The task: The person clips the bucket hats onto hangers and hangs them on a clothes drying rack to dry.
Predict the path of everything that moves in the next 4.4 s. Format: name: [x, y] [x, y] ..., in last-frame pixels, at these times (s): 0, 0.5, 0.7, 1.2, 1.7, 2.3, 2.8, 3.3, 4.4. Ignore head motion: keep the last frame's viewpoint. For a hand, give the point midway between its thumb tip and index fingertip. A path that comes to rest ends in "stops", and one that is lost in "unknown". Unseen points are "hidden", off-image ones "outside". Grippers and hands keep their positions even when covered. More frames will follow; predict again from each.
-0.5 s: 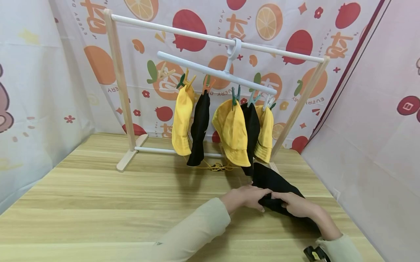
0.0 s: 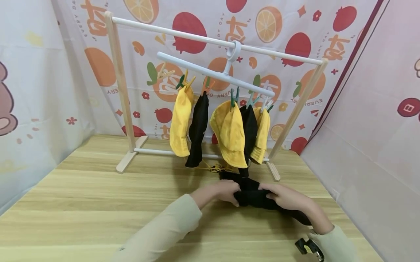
black bucket hat with white embroidery: [256, 195] [222, 193] [208, 191] [193, 189] [164, 182] [118, 170] [93, 156] [115, 135] [137, 128]
left hand: [229, 202] [194, 201] [179, 200] [157, 201] [126, 186] [81, 170] [56, 157] [84, 143] [111, 138]
right hand: [253, 196] [227, 195] [214, 193] [196, 179] [177, 169] [149, 148] [146, 93] [159, 77] [161, 82]

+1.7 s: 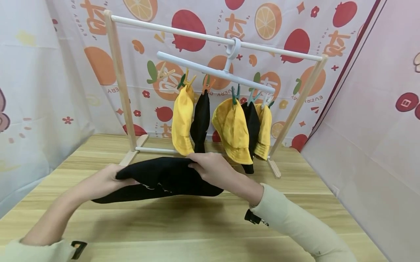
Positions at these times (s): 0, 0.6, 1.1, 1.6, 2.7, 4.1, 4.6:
black bucket hat with white embroidery: [164, 178] [119, 167] [94, 154] [116, 133] [137, 126] [156, 129] [157, 128]
left hand: [127, 184] [83, 168] [58, 155] [85, 142] [112, 136] [137, 133] [135, 133]
right hand: [177, 166] [149, 145] [146, 91] [159, 76] [160, 80] [164, 87] [165, 87]

